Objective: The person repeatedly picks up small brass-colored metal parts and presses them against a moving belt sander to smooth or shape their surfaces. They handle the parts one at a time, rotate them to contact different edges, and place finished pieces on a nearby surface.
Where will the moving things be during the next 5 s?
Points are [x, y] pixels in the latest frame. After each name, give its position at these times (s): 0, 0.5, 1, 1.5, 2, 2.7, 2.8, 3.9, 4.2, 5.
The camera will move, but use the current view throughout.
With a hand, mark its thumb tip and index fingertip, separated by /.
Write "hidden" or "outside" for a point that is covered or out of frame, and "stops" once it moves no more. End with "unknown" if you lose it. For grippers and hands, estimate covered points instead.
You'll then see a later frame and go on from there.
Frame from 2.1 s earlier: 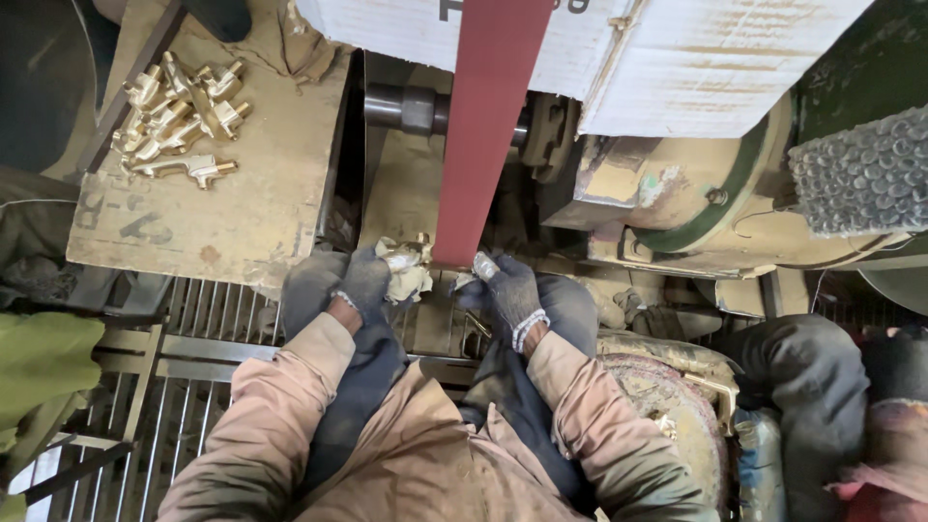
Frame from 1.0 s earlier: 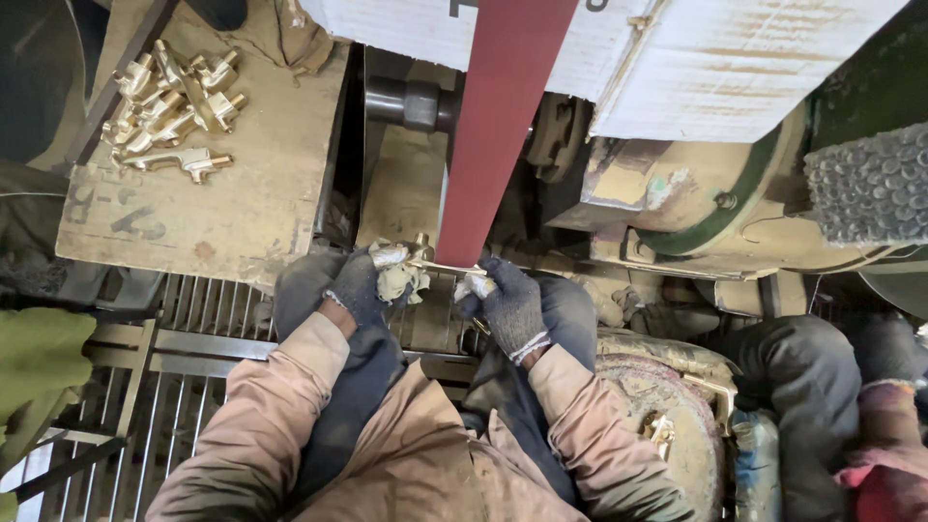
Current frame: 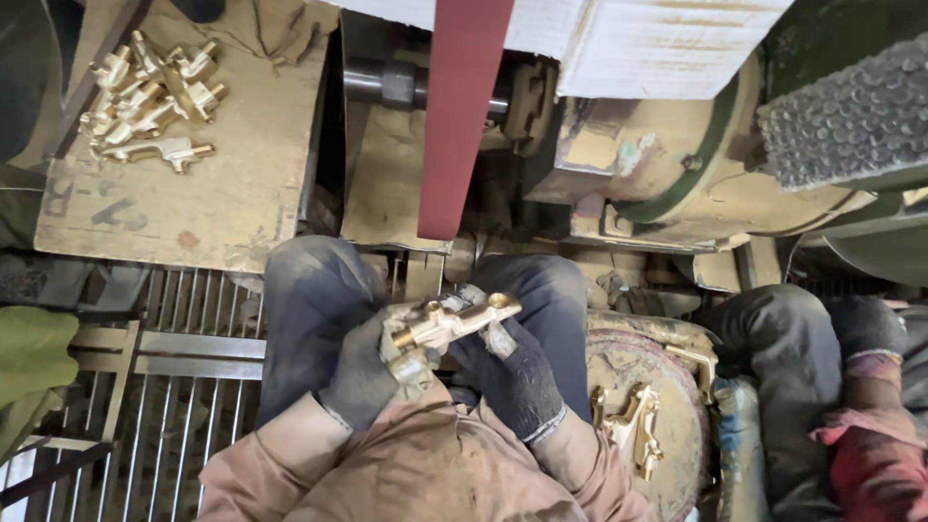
brass faucet casting: [455, 322] [482, 348] [461, 341] [442, 264] [445, 245] [438, 245] [438, 243] [443, 245] [445, 246] [460, 304]
crumpled beige rag: [409, 352] [397, 331] [384, 339] [385, 284] [400, 269] [402, 270] [402, 270] [409, 274] [410, 276] [393, 318]
left hand: [421, 352]/[426, 311] [408, 345]/[417, 303] [398, 338]/[407, 305] [407, 290]/[404, 255] [411, 254]/[412, 241] [417, 243]/[418, 247] [415, 245]/[418, 246] [419, 254]/[423, 243] [419, 255]/[418, 261] [408, 315]/[417, 284]
right hand: [499, 329]/[466, 292] [493, 332]/[464, 338] [490, 373]/[491, 328] [472, 279]/[464, 245] [470, 251]/[469, 229] [469, 233]/[465, 243] [470, 233]/[464, 238] [483, 231]/[470, 235] [485, 227]/[475, 243] [493, 327]/[496, 281]

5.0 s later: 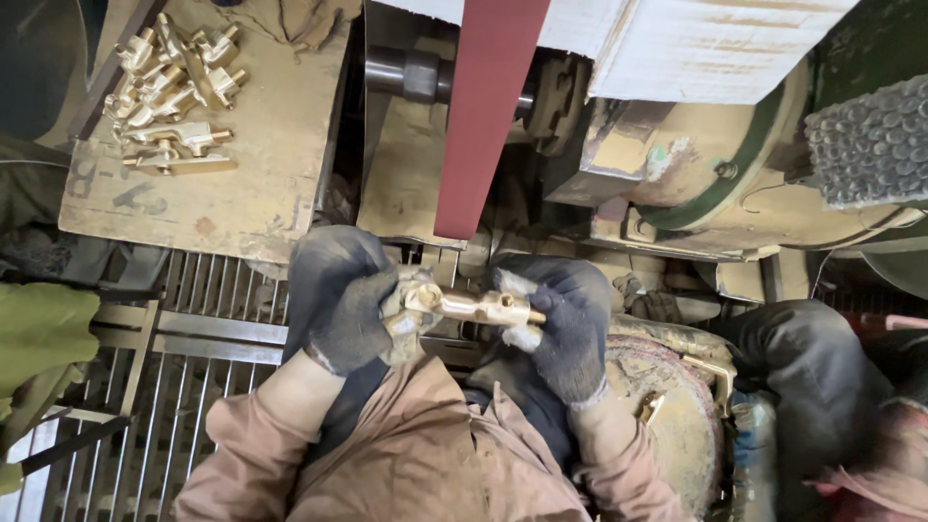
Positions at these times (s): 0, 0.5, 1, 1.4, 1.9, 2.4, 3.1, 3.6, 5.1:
brass faucet casting: [474, 306] [461, 244] [458, 249] [485, 257] [477, 252] [650, 342] [665, 464] hidden hidden
brass faucet casting: [177, 161] [177, 161] [177, 161] [177, 161] [177, 161] [177, 161] [177, 161] [177, 161] [183, 196]
crumpled beige rag: [406, 316] [415, 271] [416, 276] [437, 276] [432, 274] [348, 289] [312, 287] [263, 247] hidden
left hand: [421, 314]/[432, 282] [422, 254]/[430, 240] [431, 251]/[438, 247] [449, 258]/[458, 248] [441, 252]/[449, 244] [351, 305]/[349, 260] [339, 301]/[302, 252] [282, 259]/[260, 228] [223, 184]/[230, 159]
right hand: [507, 331]/[513, 285] [496, 245]/[490, 227] [501, 243]/[492, 252] [513, 271]/[514, 246] [508, 260]/[502, 242] [679, 372]/[682, 350] [690, 445]/[702, 439] [548, 300]/[551, 282] [538, 287]/[544, 277]

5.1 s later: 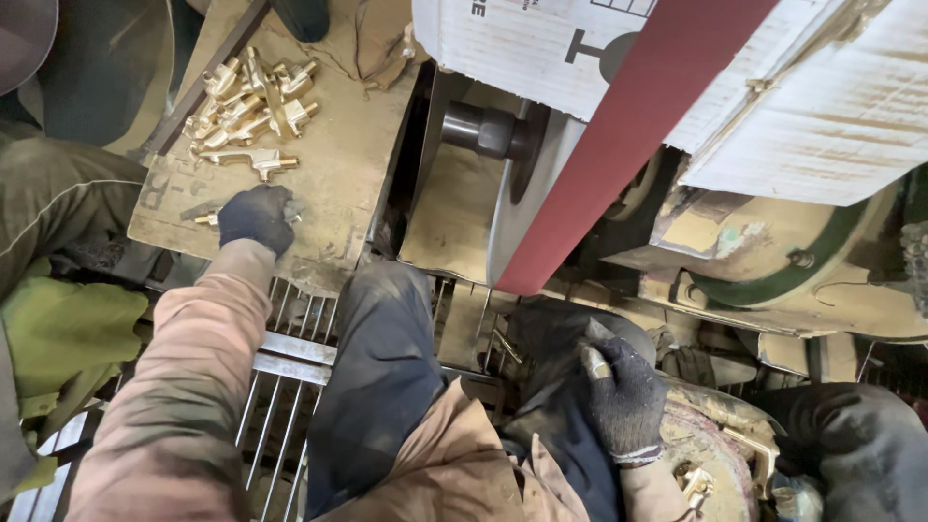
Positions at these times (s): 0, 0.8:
brass faucet casting: [246, 219] [265, 206]
left hand: [286, 211]/[295, 188] [248, 225]/[237, 196]

